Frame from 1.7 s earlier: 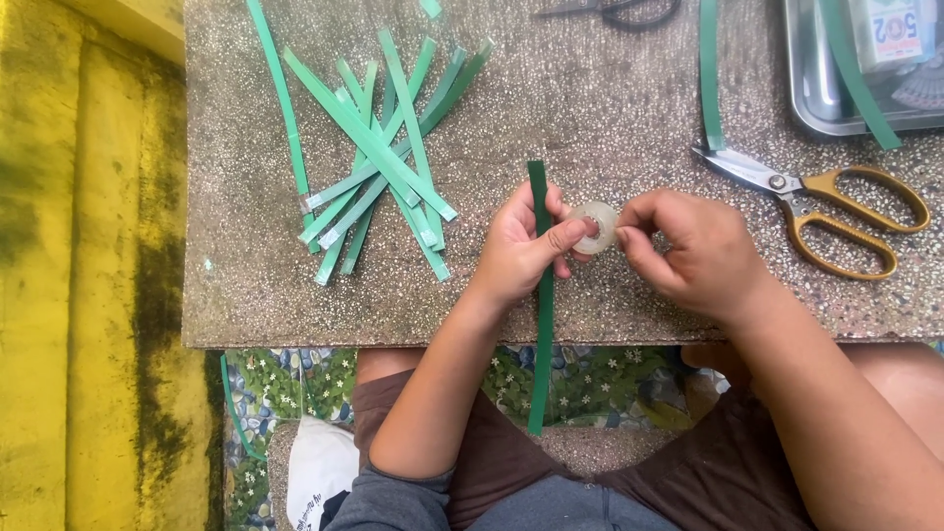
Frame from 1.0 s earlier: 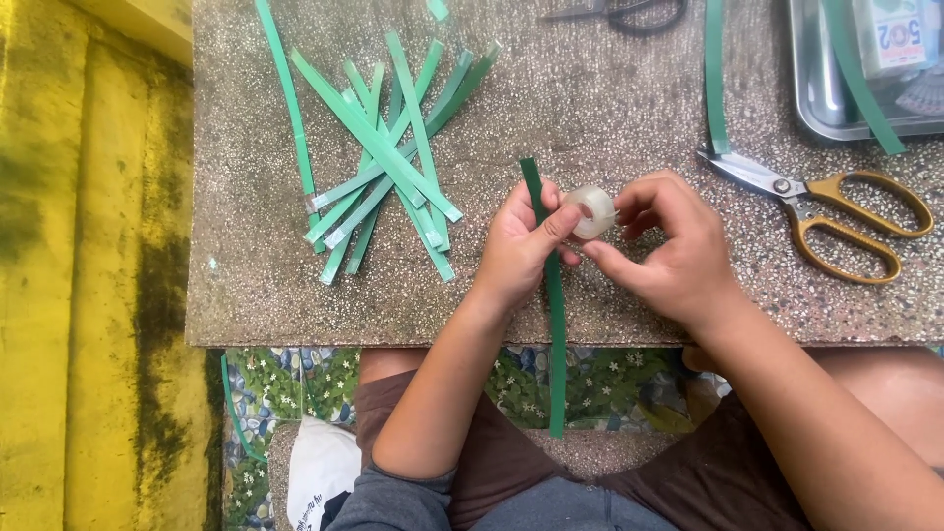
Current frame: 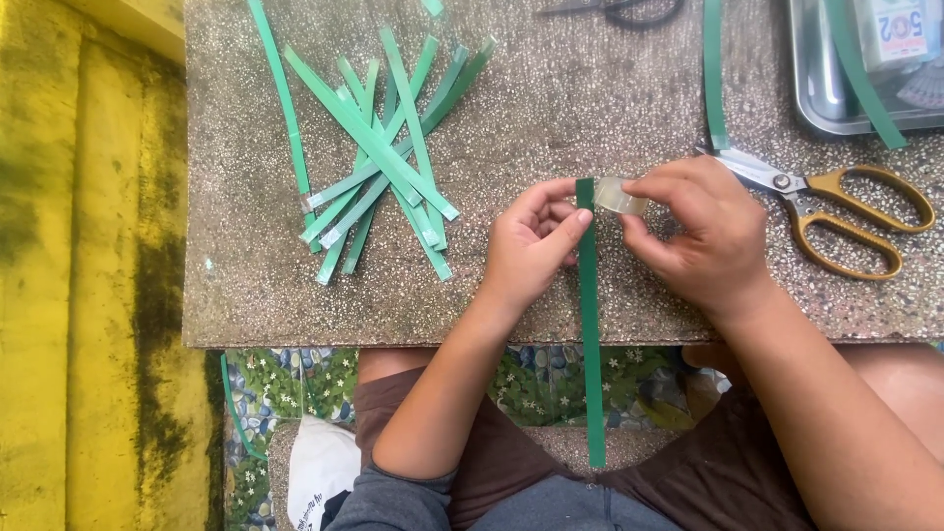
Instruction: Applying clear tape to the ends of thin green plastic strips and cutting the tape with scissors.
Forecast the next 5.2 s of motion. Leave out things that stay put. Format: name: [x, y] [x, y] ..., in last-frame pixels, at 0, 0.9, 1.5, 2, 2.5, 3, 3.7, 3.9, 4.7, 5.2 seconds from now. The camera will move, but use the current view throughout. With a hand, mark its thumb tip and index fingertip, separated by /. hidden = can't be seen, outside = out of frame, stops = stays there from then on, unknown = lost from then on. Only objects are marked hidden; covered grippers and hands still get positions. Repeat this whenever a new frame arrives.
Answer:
dark green plastic strip: [590, 322] [576, 316] [568, 315] [565, 317] [567, 319] [567, 322] [574, 327] [566, 324] [559, 314] [556, 298]
left hand: [584, 217]/[588, 191] [589, 219]/[592, 182] [586, 216]/[588, 186] [584, 212]/[588, 190] [582, 213]/[584, 200] [581, 214]/[581, 215] [579, 208]/[576, 220] [579, 206]/[581, 216] [600, 230]/[585, 197] [593, 229]/[591, 196]
right hand: [623, 206]/[632, 190] [617, 206]/[626, 191] [611, 205]/[620, 195] [609, 206]/[617, 197] [604, 209]/[612, 196] [607, 211]/[608, 197] [604, 210]/[602, 199] [603, 207]/[607, 198] [601, 209]/[617, 190] [609, 208]/[622, 193]

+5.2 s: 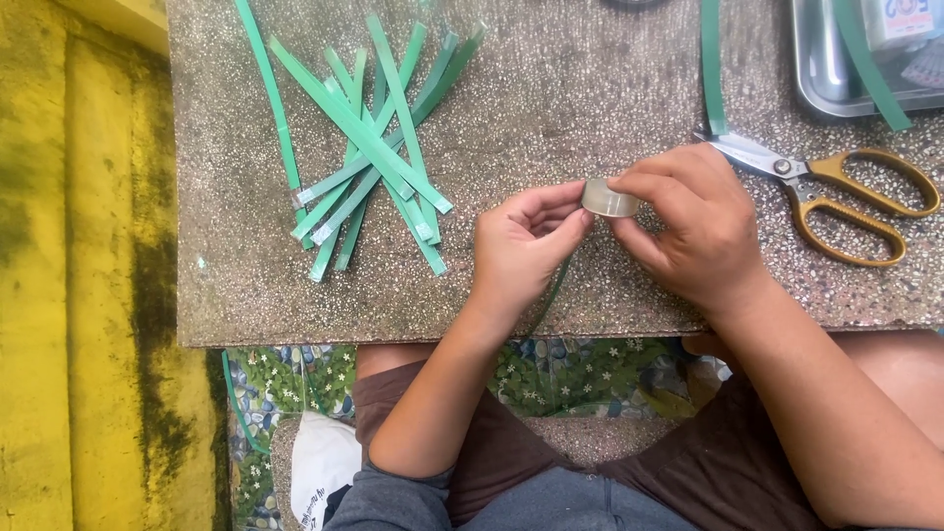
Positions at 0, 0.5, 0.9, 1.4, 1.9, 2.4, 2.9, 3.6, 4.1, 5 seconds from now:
dark green plastic strip: [552, 292] [548, 303] [538, 306] [549, 290] [551, 285] [552, 282] [540, 340] [532, 325] stops
roll of clear tape: [609, 198] [608, 210] [618, 206] [623, 204] [623, 200] [623, 199] [615, 201] [625, 199] stops
left hand: [588, 221]/[586, 186] [592, 210]/[590, 195] [581, 211]/[582, 194] [578, 211]/[579, 190] [580, 210]/[583, 189] [574, 204]/[585, 186] [582, 215]/[589, 189] [564, 197]/[579, 187] [567, 199]/[585, 189] [597, 217]/[589, 204]
right hand: [604, 199]/[618, 183] [604, 201]/[616, 209] [621, 195]/[634, 205] [619, 193]/[644, 198] [619, 188]/[645, 195] [621, 194]/[644, 192] [609, 192]/[638, 200] [630, 188]/[651, 195] [631, 183]/[654, 194] [620, 182]/[655, 193]

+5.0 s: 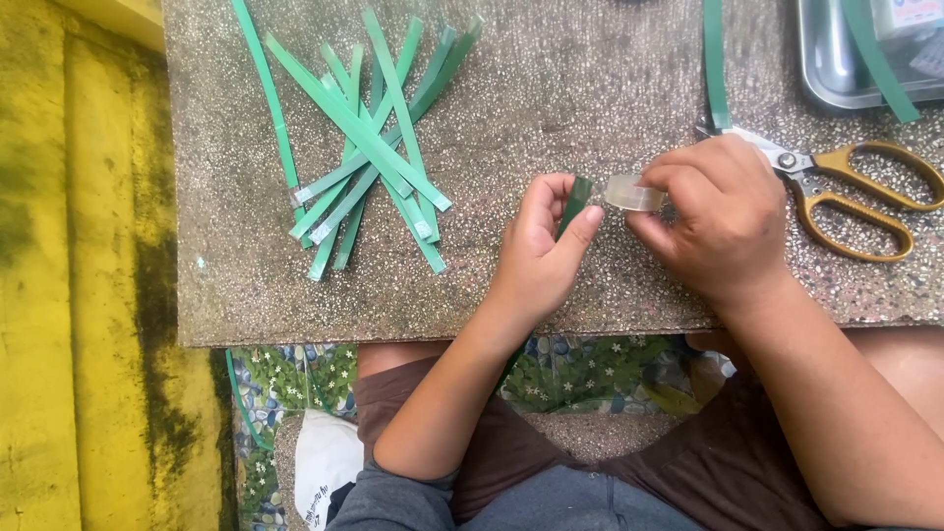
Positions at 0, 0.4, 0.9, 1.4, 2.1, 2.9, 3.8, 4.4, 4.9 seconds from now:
dark green plastic strip: [531, 317] [535, 316] [551, 287] [554, 299] [554, 317] [550, 331] [544, 325] [534, 328] [575, 215]
left hand: [597, 213]/[589, 200] [586, 209]/[600, 182] [581, 202]/[600, 200] [583, 202]/[596, 201] [605, 215]/[599, 211] [583, 210]/[595, 239] [575, 200]/[600, 215] [601, 218]/[594, 213] [590, 212]/[610, 209]
right hand: [620, 177]/[655, 187] [612, 183]/[650, 186] [617, 182]/[650, 188] [619, 179]/[656, 187] [605, 190]/[648, 191] [614, 184]/[643, 194] [625, 174]/[657, 187] [621, 178]/[659, 188] [609, 181]/[652, 191]

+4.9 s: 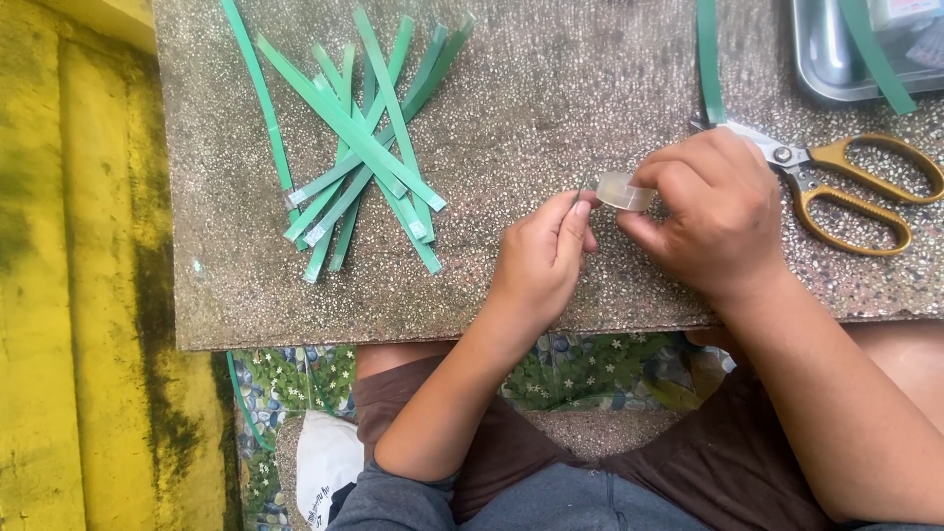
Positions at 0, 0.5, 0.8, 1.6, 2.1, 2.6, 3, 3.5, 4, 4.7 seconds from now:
dark green plastic strip: [569, 214] [582, 189] [583, 188] [544, 303] [554, 259] [543, 319] [537, 317] [533, 318] [535, 327] [535, 332]
left hand: [585, 210]/[604, 207] [578, 206]/[601, 218] [581, 207]/[603, 218] [583, 207]/[608, 217] [592, 211]/[594, 219] [559, 196]/[585, 212] [563, 194]/[589, 210] [566, 196]/[593, 215] [609, 226]/[594, 243] [585, 214]/[584, 248]
right hand: [603, 179]/[647, 188] [617, 181]/[646, 183] [615, 181]/[648, 183] [607, 181]/[652, 183] [607, 177]/[644, 184] [623, 183]/[644, 192] [622, 181]/[649, 193] [628, 178]/[649, 185] [612, 184]/[644, 188] [596, 190]/[643, 189]

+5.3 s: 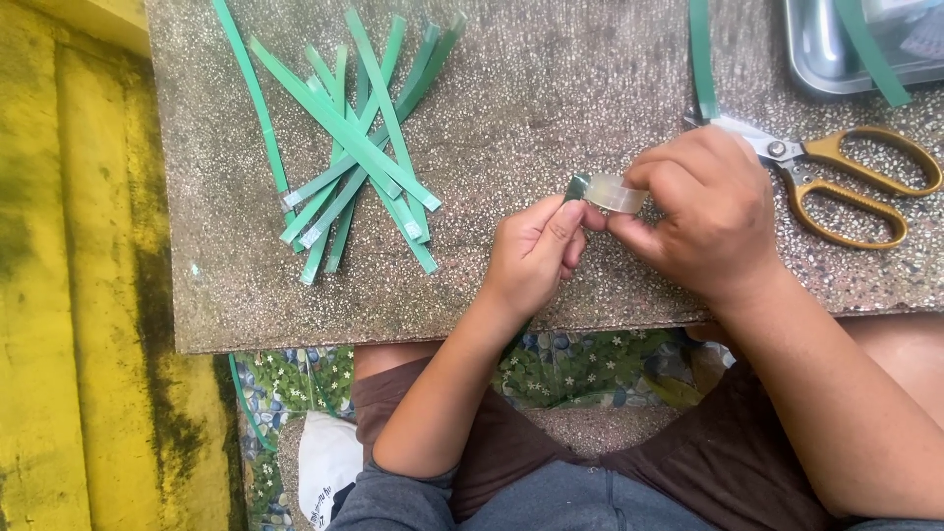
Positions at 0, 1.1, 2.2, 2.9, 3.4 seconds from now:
dark green plastic strip: [533, 310] [573, 215] [416, 235] [419, 232] [422, 230]
roll of clear tape: [617, 193] [613, 208] [561, 232] [558, 235] [562, 243]
yellow-handled scissors: [808, 162] [808, 162] [808, 158] [707, 216] [669, 218]
left hand: [575, 209]/[599, 228] [575, 230]/[597, 239] [538, 219]/[534, 224] [539, 219]/[537, 226] [544, 221]/[543, 230]
right hand: [591, 195]/[637, 187] [582, 217]/[631, 202] [835, 204]/[866, 153] [741, 251]/[741, 188] [710, 248]/[706, 196]

